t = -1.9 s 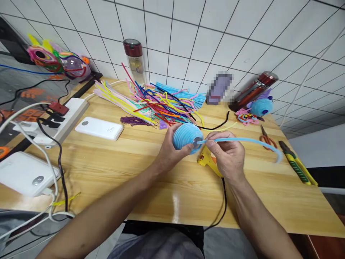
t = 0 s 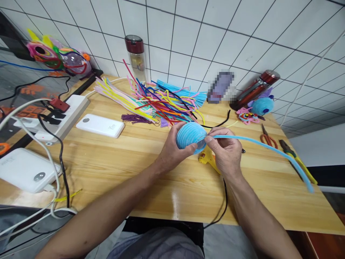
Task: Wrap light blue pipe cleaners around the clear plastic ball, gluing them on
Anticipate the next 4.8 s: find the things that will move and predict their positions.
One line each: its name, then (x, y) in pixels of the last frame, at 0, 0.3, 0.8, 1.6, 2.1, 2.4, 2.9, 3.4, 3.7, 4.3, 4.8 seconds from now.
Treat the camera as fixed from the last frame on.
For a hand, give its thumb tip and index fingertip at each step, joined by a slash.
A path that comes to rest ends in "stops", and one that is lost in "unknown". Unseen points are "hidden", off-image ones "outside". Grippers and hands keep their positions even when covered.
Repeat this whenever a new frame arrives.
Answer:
light blue pipe cleaner: (267, 146) (276, 158) (284, 171) (284, 173) (285, 164) (248, 146) (261, 151) (282, 151) (276, 155) (280, 153) (276, 155)
right hand: (204, 136)/(208, 138) (204, 136)/(208, 138) (204, 135)/(209, 138) (203, 136)/(207, 139) (203, 136)/(207, 135) (203, 136)/(205, 130) (201, 137)/(205, 137) (200, 137)/(204, 138) (198, 138)/(203, 138) stops

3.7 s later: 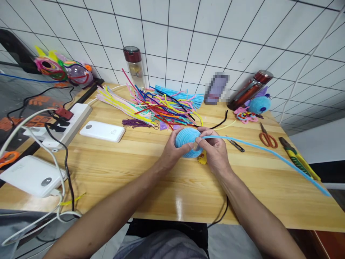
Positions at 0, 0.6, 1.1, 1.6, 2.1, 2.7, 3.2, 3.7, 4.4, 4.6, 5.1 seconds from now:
plastic ball wrapped in light blue pipe cleaners: (189, 142) (189, 143) (189, 144) (188, 144) (186, 143) (185, 147) stops
light blue pipe cleaner: (270, 151) (273, 150) (269, 152) (244, 137) (207, 134) (240, 162) (206, 147) (206, 147) (206, 149) stops
right hand: (196, 139)/(200, 139) (195, 139)/(199, 140) (194, 139)/(198, 139) (196, 137)/(197, 131) (205, 137)/(205, 141) (196, 143)/(196, 143) (196, 144)/(197, 148) (196, 145)/(196, 148) (196, 147)/(196, 150) (197, 146)/(197, 150) (199, 146)/(199, 151)

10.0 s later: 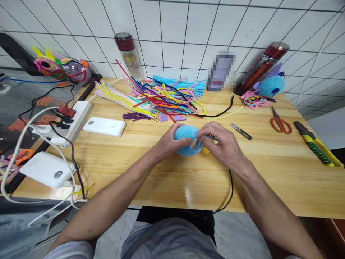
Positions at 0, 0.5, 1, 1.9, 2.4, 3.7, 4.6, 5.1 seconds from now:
light blue pipe cleaner: (210, 137) (208, 137) (209, 137) (211, 139) (210, 139) (240, 158) (209, 139) (207, 137)
left hand: (194, 140)/(187, 127) (194, 139)/(187, 126) (193, 137)/(187, 127) (193, 137)/(187, 128) (194, 136)/(186, 128) (187, 132)/(179, 122) (190, 135)/(183, 121) (190, 135)/(181, 125)
right hand: (201, 136)/(197, 140) (202, 136)/(195, 140) (201, 136)/(196, 139) (199, 137)/(197, 140) (199, 137)/(197, 138) (200, 136)/(192, 132) (201, 134)/(194, 135) (201, 136)/(194, 136)

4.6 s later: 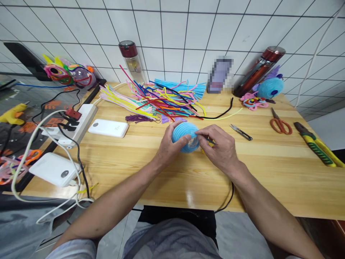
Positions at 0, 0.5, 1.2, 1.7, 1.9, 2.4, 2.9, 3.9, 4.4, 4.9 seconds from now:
light blue pipe cleaner: (208, 140) (207, 137) (206, 139) (238, 155) (246, 159) (205, 138) stops
left hand: (190, 136)/(184, 122) (190, 136)/(182, 127) (191, 140)/(184, 128) (188, 139)/(181, 124) (189, 140)/(181, 125) (190, 140)/(180, 126) (190, 139)/(182, 125) (193, 142)/(186, 124) (193, 142)/(187, 123) (189, 138)/(182, 124)

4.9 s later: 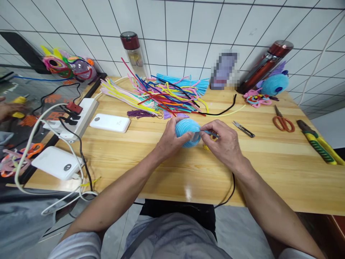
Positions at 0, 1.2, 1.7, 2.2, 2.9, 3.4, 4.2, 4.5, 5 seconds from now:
plastic ball wrapped in light blue pipe cleaners: (188, 133) (189, 133) (188, 132) (189, 132) (175, 116) (174, 115) (170, 116) (175, 119) (180, 125)
light blue pipe cleaner: (209, 132) (207, 135) (205, 134) (207, 133) (188, 87) (189, 85) (179, 87) (185, 91) (196, 96)
yellow hot glue gun: (208, 145) (208, 145) (208, 145) (208, 145) (212, 143) (225, 138) (202, 141) (193, 147) (193, 147)
left hand: (192, 134)/(185, 120) (195, 135)/(186, 120) (192, 134)/(185, 118) (194, 135)/(187, 119) (170, 109)/(168, 108) (170, 109)/(167, 107) (169, 109)/(163, 110) (176, 113)/(167, 113) (184, 120)/(171, 117)
right hand: (203, 132)/(201, 133) (201, 133)/(199, 137) (201, 133)/(197, 135) (202, 131)/(198, 133) (215, 150)/(218, 141) (224, 146)/(222, 140) (210, 150)/(206, 138) (204, 148)/(206, 139) (190, 128)/(190, 129)

